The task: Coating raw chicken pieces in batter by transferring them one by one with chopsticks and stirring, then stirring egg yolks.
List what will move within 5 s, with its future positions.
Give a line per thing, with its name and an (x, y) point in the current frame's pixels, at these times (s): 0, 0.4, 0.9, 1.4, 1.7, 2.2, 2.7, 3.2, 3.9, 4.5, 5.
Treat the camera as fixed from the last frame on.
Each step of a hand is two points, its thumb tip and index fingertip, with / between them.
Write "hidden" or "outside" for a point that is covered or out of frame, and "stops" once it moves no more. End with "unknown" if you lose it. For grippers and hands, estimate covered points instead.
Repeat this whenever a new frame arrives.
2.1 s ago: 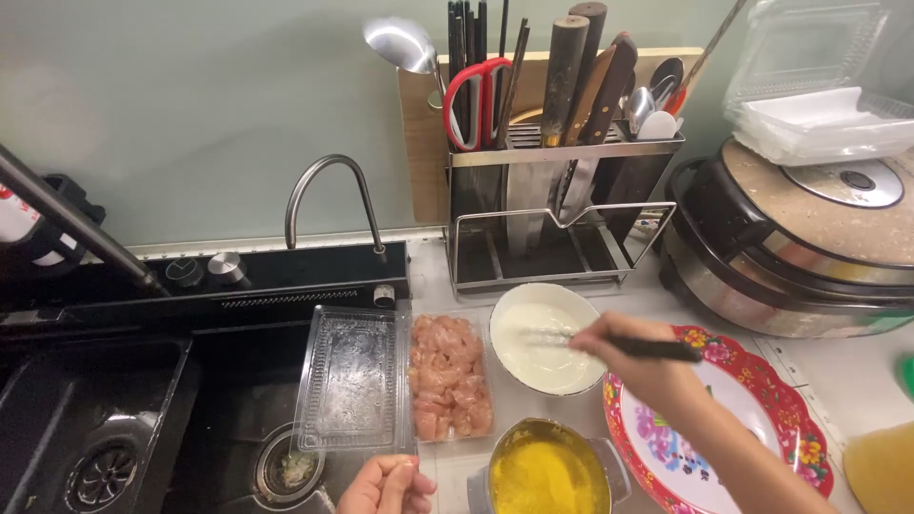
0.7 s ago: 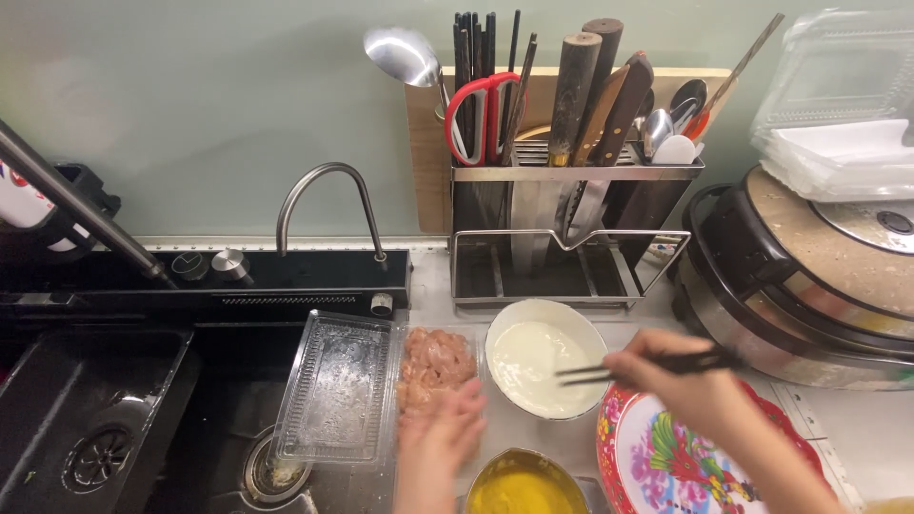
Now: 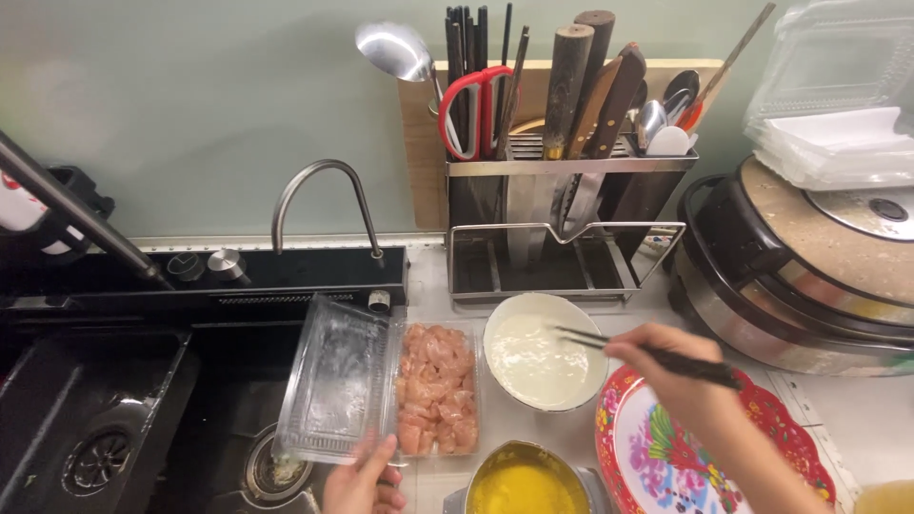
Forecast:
clear plastic clamshell box of raw chicken: (384, 384) (380, 379) (362, 388) (366, 392) (362, 384) (351, 394) (371, 398) (402, 386) (402, 390) (413, 383) (418, 383)
black chopstick: (648, 351) (689, 364) (628, 362) (615, 379) (679, 359) (689, 379) (704, 390) (627, 430) (529, 433) (548, 429) (569, 427)
black chopstick: (647, 360) (689, 375) (626, 371) (615, 387) (678, 373) (691, 392) (705, 404) (627, 437) (526, 435) (545, 432) (566, 430)
clump of raw chicken pieces: (438, 346) (435, 346) (425, 351) (426, 348) (427, 345) (431, 351) (451, 354) (471, 341) (471, 342) (480, 337) (484, 338)
left hand: (392, 439)/(379, 431) (362, 421)/(380, 429) (359, 414)/(381, 407) (349, 412)/(376, 395) (361, 406)/(379, 382) (347, 429)/(376, 405) (361, 429)/(400, 405) (403, 426)/(423, 394) (407, 444)/(423, 395) (403, 428)/(421, 390) (401, 422)/(422, 388)
right hand: (611, 353)/(610, 352) (645, 356)/(636, 369) (591, 357)/(584, 364) (575, 377)/(576, 388) (651, 341)/(639, 362) (659, 363)/(644, 380) (696, 363)/(679, 377) (614, 444)/(604, 444) (500, 458)/(514, 450) (529, 457)/(538, 447) (552, 454)/(561, 448)

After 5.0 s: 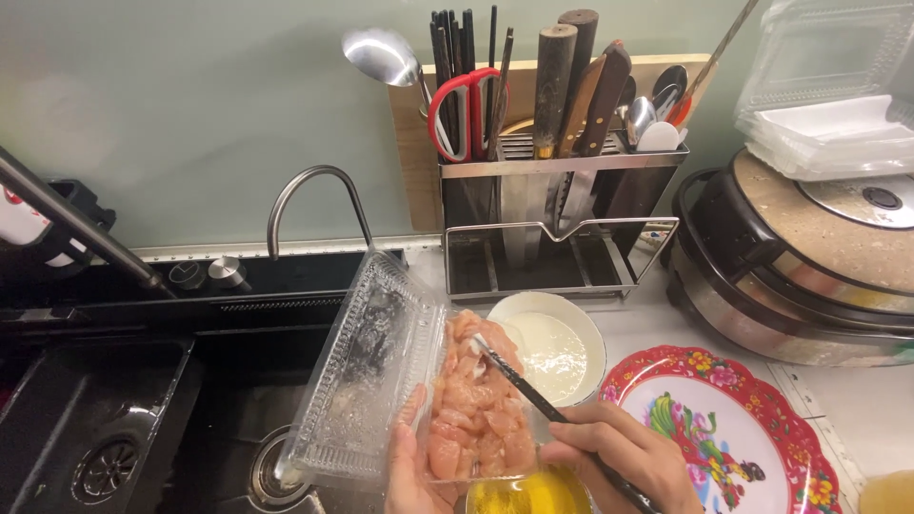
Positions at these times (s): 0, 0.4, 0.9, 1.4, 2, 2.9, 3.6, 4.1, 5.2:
clear plastic clamshell box of raw chicken: (414, 384) (416, 384) (433, 380) (442, 376) (439, 376) (321, 402) (381, 379) stops
black chopstick: (563, 424) (525, 442) (559, 425) (636, 401) (575, 437) (626, 385) (614, 374) (609, 364) (477, 337)
black chopstick: (560, 427) (523, 445) (554, 428) (636, 417) (572, 442) (624, 396) (614, 383) (610, 372) (654, 341)
clump of raw chicken pieces: (480, 338) (483, 339) (499, 332) (522, 325) (531, 351) (526, 355) (526, 364) (527, 367) (536, 348)
left hand: (398, 423)/(419, 389) (402, 421)/(421, 385) (412, 420)/(430, 385) (418, 408)/(437, 378) (411, 408)/(433, 378) (315, 440)/(333, 403) (344, 414)/(401, 400) (418, 484)/(398, 468) (500, 308)/(506, 366)
right hand: (546, 452)/(555, 445) (517, 481)/(526, 473) (534, 443)/(535, 440) (598, 400)/(600, 401) (585, 394)/(590, 395) (592, 381)/(589, 392) (573, 369)/(584, 384) (570, 369)/(594, 376) (632, 309)/(618, 348)

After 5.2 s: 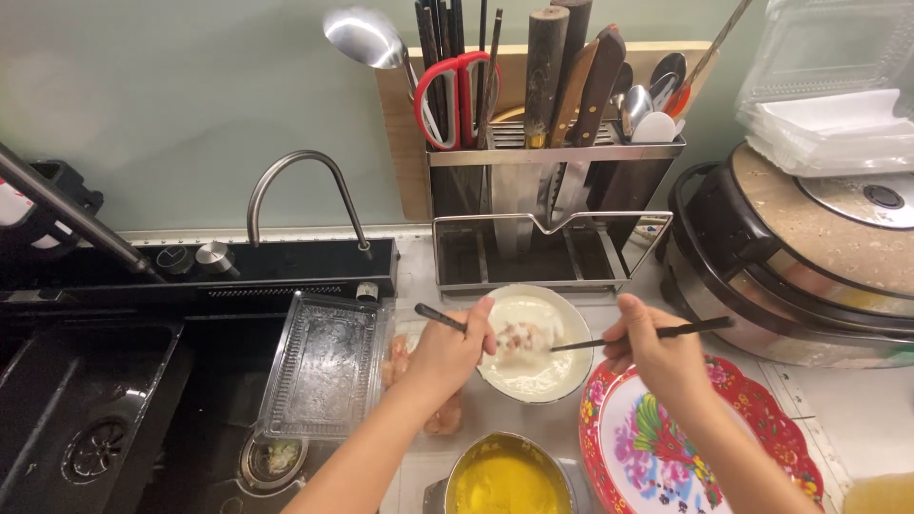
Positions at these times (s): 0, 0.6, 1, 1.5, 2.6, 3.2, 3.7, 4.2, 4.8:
black chopstick: (460, 327) (474, 334) (489, 334) (474, 348) (465, 342) (488, 347) (461, 340) (481, 333) (461, 363)
black chopstick: (640, 336) (652, 341) (625, 372) (619, 358) (647, 358) (669, 355) (678, 361) (644, 380) (634, 401)
clump of raw chicken pieces: (520, 340) (535, 340) (533, 347) (530, 351) (527, 348) (539, 351) (518, 335) (530, 356) (523, 351)
left hand: (484, 299)/(488, 357) (507, 303)/(498, 366) (520, 308)/(508, 351) (502, 317)/(479, 366) (491, 309)/(487, 366) (517, 314)/(507, 368) (490, 310)/(473, 360) (508, 303)/(502, 356) (497, 326)/(477, 379)
right hand: (618, 302)/(604, 341) (626, 302)/(612, 345) (599, 334)/(591, 381) (600, 323)/(585, 360) (634, 319)/(609, 355) (648, 314)/(624, 356) (666, 323)/(638, 359) (625, 343)/(610, 390) (617, 371)/(604, 411)

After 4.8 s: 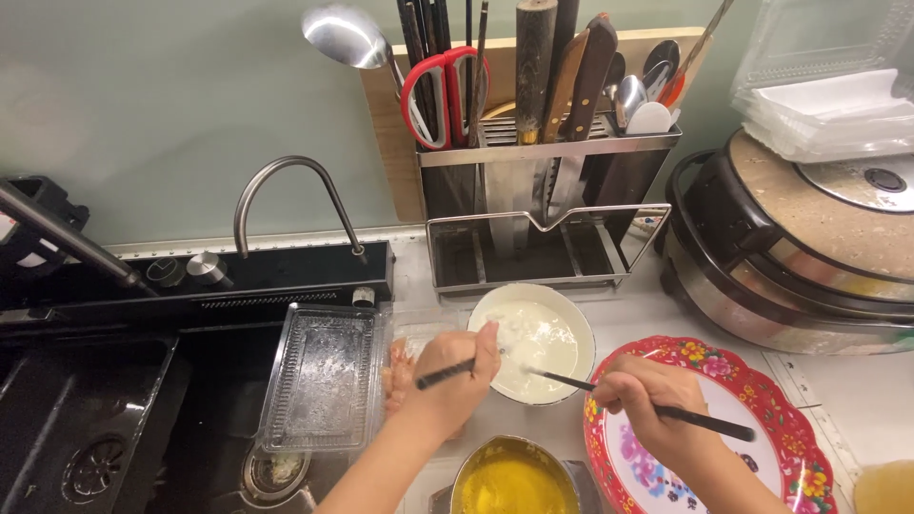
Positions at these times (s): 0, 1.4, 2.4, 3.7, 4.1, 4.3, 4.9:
black chopstick: (460, 368) (470, 371) (479, 396) (454, 373) (461, 376) (471, 375) (455, 363)
black chopstick: (638, 401) (649, 360) (631, 386) (657, 364) (671, 361) (646, 372) (667, 373)
left hand: (495, 329)/(477, 385) (507, 331)/(499, 389) (506, 350)/(482, 403) (494, 341)/(485, 403) (491, 341)/(466, 399) (501, 337)/(483, 394) (490, 330)/(477, 391)
right hand: (619, 371)/(608, 412) (630, 324)/(610, 362) (615, 357)/(602, 394) (639, 327)/(616, 366) (643, 329)/(628, 366) (623, 340)/(605, 377) (633, 335)/(623, 379)

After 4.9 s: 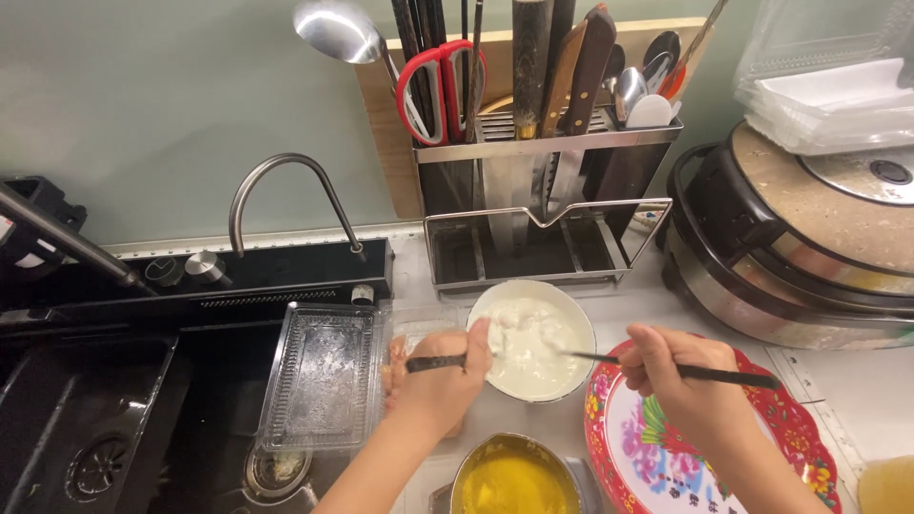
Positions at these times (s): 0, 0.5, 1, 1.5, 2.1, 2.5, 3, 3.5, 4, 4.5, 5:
black chopstick: (453, 360) (446, 357) (455, 349) (465, 360) (495, 356) (462, 361) (475, 344) (446, 356) (479, 369) (462, 373) (471, 355)
black chopstick: (665, 368) (667, 358) (658, 366) (684, 362) (645, 370) (650, 379) (661, 371) (681, 350) (654, 362) (674, 363) (672, 379)
left hand: (488, 326)/(475, 389) (483, 314)/(471, 372) (488, 310)/(478, 370) (505, 313)/(499, 369) (518, 319)/(488, 360) (498, 318)/(482, 374) (499, 311)/(482, 361) (482, 313)/(482, 378) (513, 326)/(496, 379) (494, 330)/(470, 376) (503, 313)/(488, 367)
right hand: (631, 331)/(622, 376) (655, 322)/(629, 362) (642, 327)/(615, 359) (683, 320)/(649, 362) (624, 349)/(618, 369) (618, 353)/(617, 379) (638, 333)/(622, 364) (679, 304)/(644, 344) (639, 325)/(620, 361) (646, 326)/(634, 364) (651, 340)/(629, 383)

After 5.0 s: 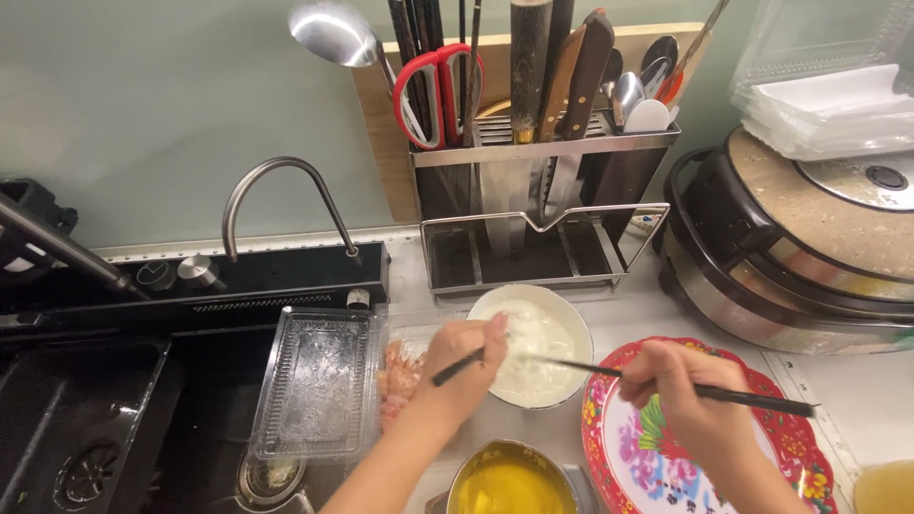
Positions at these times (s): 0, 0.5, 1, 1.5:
black chopstick: (468, 360) (462, 346) (454, 336) (477, 347)
black chopstick: (671, 384) (641, 359) (674, 351) (663, 366)
right hand: (650, 345)/(628, 388) (622, 322)/(604, 365) (652, 313)/(634, 353) (633, 332)/(623, 372)

